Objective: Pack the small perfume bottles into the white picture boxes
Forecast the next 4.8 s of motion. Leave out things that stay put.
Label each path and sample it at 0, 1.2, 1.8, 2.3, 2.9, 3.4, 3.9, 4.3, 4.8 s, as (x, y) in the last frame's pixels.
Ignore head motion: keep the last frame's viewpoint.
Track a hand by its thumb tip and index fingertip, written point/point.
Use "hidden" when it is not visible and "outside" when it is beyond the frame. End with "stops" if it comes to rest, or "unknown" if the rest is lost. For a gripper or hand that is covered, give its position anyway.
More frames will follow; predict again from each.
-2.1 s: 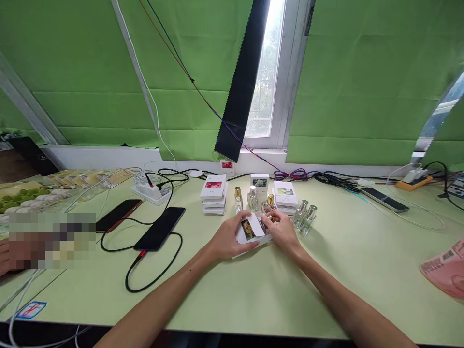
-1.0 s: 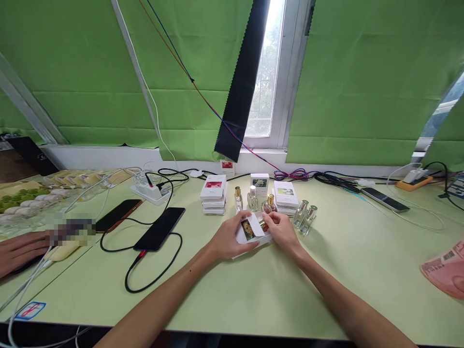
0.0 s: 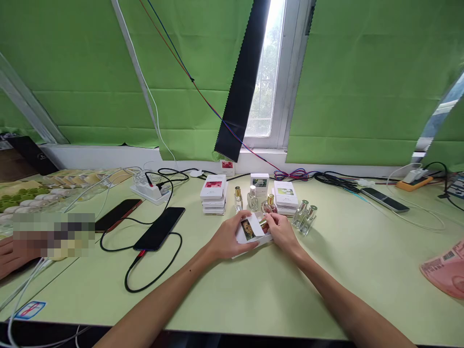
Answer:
left hand: (258, 244)/(252, 217) (257, 244)/(252, 217) (258, 244)/(252, 217) (258, 244)/(252, 216) (257, 244)/(252, 216) (258, 242)/(250, 214) (257, 241)/(246, 214) stops
right hand: (265, 213)/(262, 224) (261, 216)/(261, 227) (260, 216)/(262, 227) (259, 216)/(264, 230) (259, 216)/(260, 229) (268, 206)/(265, 220) (270, 204)/(268, 212) (273, 205)/(266, 211) (274, 204)/(266, 211)

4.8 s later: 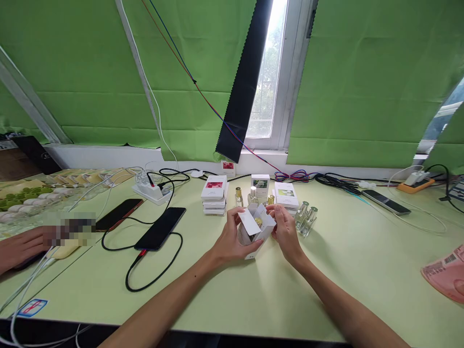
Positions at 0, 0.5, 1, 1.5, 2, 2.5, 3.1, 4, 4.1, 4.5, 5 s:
left hand: (260, 242)/(245, 213) (259, 237)/(237, 220) (256, 232)/(239, 214) (255, 231)/(241, 212) (252, 229)/(242, 213) (253, 229)/(246, 213) (250, 225)/(247, 211) (254, 226)/(246, 207) stops
right hand: (275, 205)/(266, 212) (272, 207)/(263, 213) (268, 210)/(261, 214) (263, 217)/(255, 213) (259, 222)/(257, 214) (259, 224)/(257, 214) (266, 217)/(256, 214) (263, 217)/(251, 217) (264, 218)/(250, 217) (264, 217)/(249, 220) (265, 216)/(249, 221)

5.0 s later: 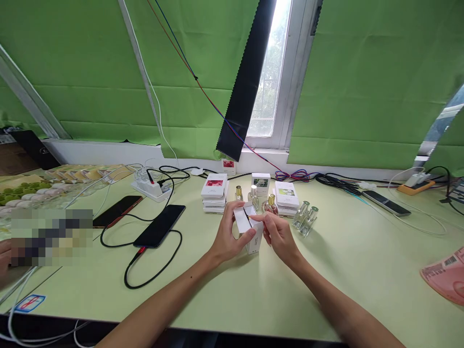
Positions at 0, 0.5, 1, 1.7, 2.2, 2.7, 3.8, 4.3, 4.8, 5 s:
left hand: (255, 227)/(246, 206) (252, 226)/(245, 207) (249, 225)/(246, 212) (250, 225)/(246, 212) (251, 224)/(242, 199) (252, 224)/(237, 192) (253, 226)/(253, 201) (253, 226)/(245, 200) (255, 225)/(255, 203) (255, 226)/(258, 205)
right hand: (265, 215)/(249, 220) (264, 214)/(249, 223) (255, 223)/(248, 221) (253, 225)/(249, 211) (253, 223)/(249, 211) (253, 224)/(249, 211) (255, 221)/(251, 212) (258, 216)/(255, 214) stops

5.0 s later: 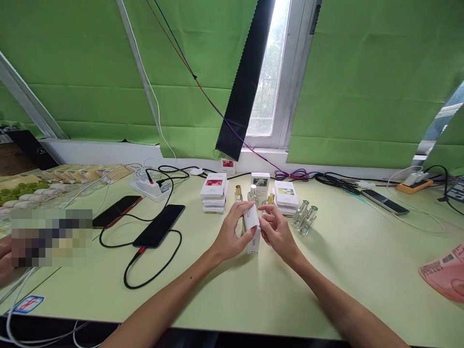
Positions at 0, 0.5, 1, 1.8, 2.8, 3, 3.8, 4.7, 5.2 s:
right hand: (259, 216)/(258, 213) (258, 217)/(258, 212) (258, 217)/(258, 214) (259, 215)/(258, 210) (256, 214)/(249, 207) (254, 217)/(250, 207) (252, 222)/(250, 207) stops

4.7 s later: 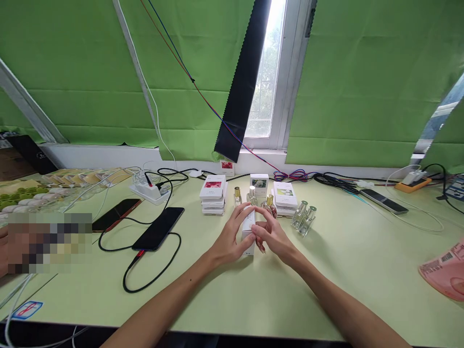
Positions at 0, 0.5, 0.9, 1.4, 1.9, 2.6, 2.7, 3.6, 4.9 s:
left hand: (256, 233)/(258, 208) (256, 233)/(258, 211) (257, 233)/(256, 211) (251, 221)/(255, 214) (248, 216)/(255, 214) stops
right hand: (250, 225)/(249, 210) (250, 225)/(249, 211) (261, 211)/(254, 213) (262, 209)/(259, 214) (260, 210)/(254, 213) stops

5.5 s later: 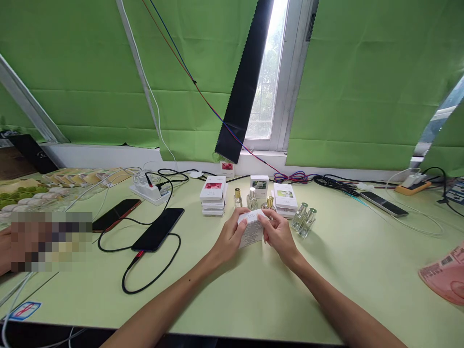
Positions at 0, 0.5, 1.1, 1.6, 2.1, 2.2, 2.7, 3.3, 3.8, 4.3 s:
left hand: (246, 218)/(251, 215) (247, 218)/(251, 215) (248, 220)/(258, 215) (250, 224)/(258, 216) (249, 222)/(258, 216) (249, 223)/(257, 215) (257, 237)/(249, 205) (260, 238)/(246, 203) (258, 238)/(246, 206) (251, 234)/(242, 202)
right hand: (258, 214)/(257, 216) (258, 214)/(257, 216) (258, 214)/(257, 217) (260, 213)/(255, 216) (262, 212)/(254, 214) (261, 213)/(255, 214) (258, 217)/(256, 205) (255, 220)/(250, 209) (254, 222)/(249, 222) (250, 226)/(248, 216)

